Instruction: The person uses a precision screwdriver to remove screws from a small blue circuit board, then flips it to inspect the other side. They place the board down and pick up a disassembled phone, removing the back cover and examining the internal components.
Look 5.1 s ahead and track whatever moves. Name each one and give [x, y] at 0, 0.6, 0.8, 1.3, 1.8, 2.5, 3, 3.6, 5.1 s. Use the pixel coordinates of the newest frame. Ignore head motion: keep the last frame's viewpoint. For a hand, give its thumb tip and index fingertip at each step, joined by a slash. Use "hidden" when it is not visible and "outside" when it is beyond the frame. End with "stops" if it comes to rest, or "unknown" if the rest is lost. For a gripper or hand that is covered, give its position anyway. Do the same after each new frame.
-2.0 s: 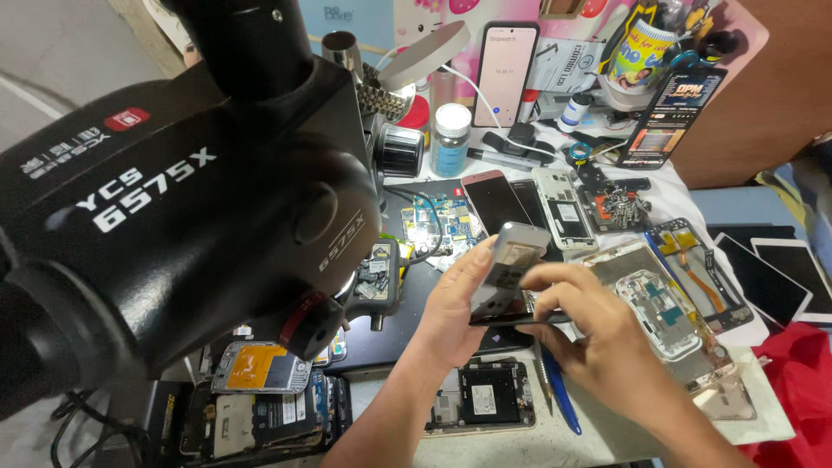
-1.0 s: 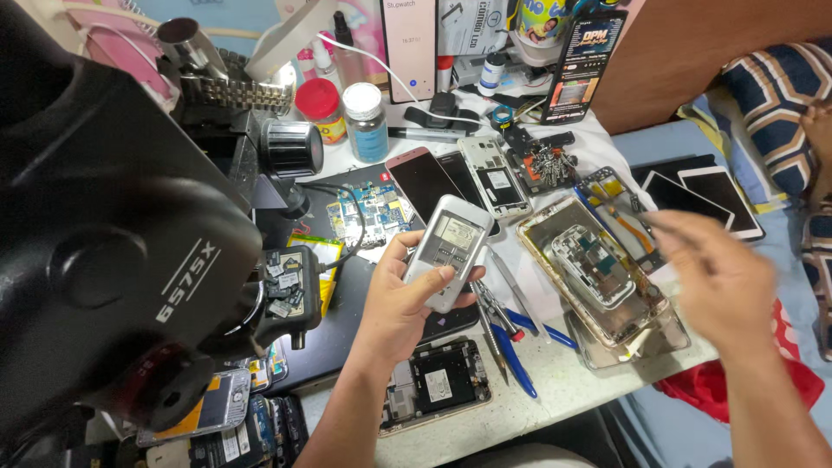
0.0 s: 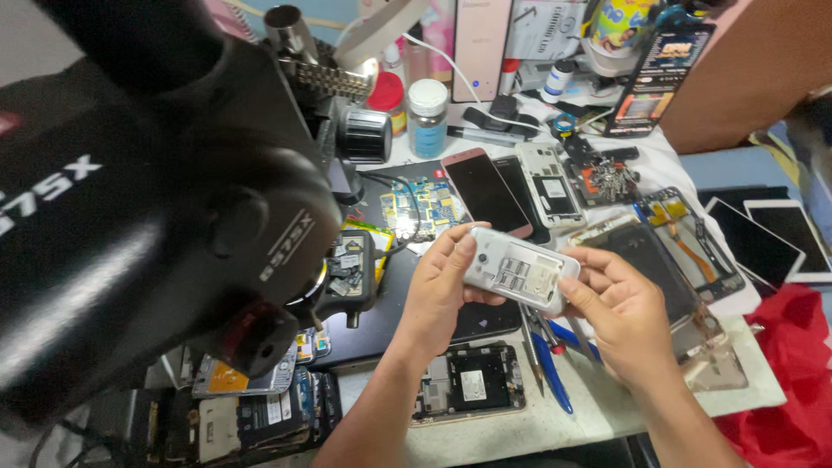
silver-white smartphone body: [520, 269] [518, 266] [519, 271] [517, 274] [513, 275] [500, 274] [503, 280] [487, 273] [488, 284]
metal tweezers: [558, 286] [558, 286] [558, 286] [558, 286] [558, 286] [558, 286] [558, 286] [558, 286] [504, 252]
left hand: [472, 242]/[491, 231] [470, 245]/[495, 221] [478, 248]/[496, 224] [478, 252]/[492, 220] [481, 253]/[495, 226] [469, 245]/[488, 218] [479, 250]/[490, 217] [480, 255]/[478, 200] [499, 266]/[505, 229]
right hand: [566, 282]/[561, 252] [551, 304]/[541, 284] [548, 306]/[531, 288] [550, 311]/[525, 294] [543, 311]/[521, 296] [521, 319]/[508, 302] [523, 319]/[504, 304] [509, 324]/[490, 315] [538, 281]/[526, 248]

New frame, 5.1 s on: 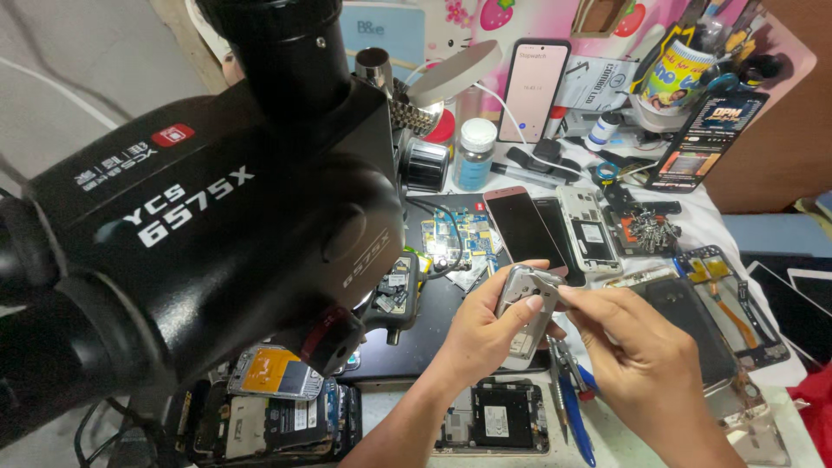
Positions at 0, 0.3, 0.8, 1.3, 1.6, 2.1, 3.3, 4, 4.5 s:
silver-white smartphone body: [525, 316] [525, 315] [527, 317] [531, 316] [534, 318] [534, 318] [535, 319] [535, 329] [536, 331]
metal tweezers: [551, 286] [550, 284] [547, 289] [564, 281] [572, 283] [576, 285] [550, 304] [538, 319] [536, 323]
left hand: [538, 299]/[545, 265] [537, 299]/[545, 264] [538, 300]/[547, 265] [541, 299]/[555, 275] [544, 304]/[559, 280] [543, 304]/[557, 278] [548, 311]/[554, 295] [557, 320]/[561, 304] [557, 322]/[562, 302]
right hand: [578, 318]/[570, 284] [574, 323]/[565, 287] [574, 332]/[559, 293] [586, 295]/[565, 270] [594, 289]/[571, 268] [604, 291]/[579, 275] [568, 314]/[529, 285] [581, 309]/[516, 304] [576, 314]/[551, 306]

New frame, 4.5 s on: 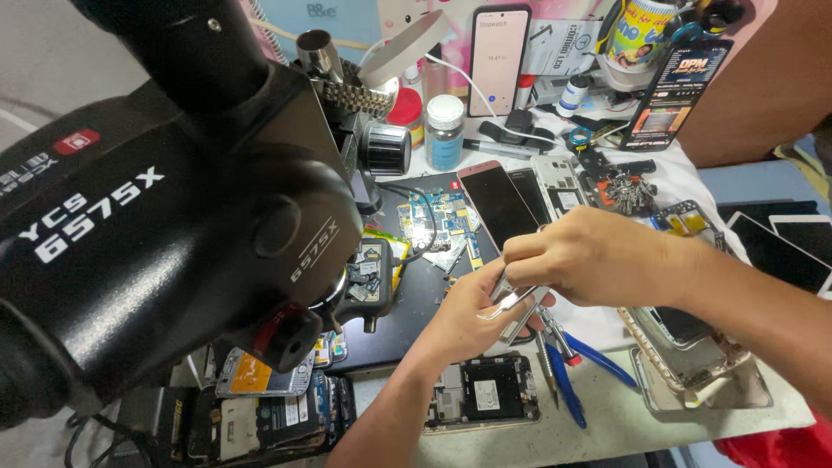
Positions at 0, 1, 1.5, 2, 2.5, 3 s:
silver-white smartphone body: [517, 307] [509, 275] [504, 289] stops
metal tweezers: [515, 299] [516, 286] [610, 246] [731, 242] [673, 243] [610, 264]
small gray phone frame fragment: hidden [508, 249] [543, 239] [674, 256] [636, 252] hidden
left hand: [537, 296]/[541, 275] [511, 282]/[520, 254] [515, 275]/[521, 255] stops
right hand: [554, 287]/[527, 281] [505, 271]/[523, 266] [561, 244]/[557, 240] [689, 252]/[686, 253] [647, 245]/[647, 241] [615, 274]/[615, 268]

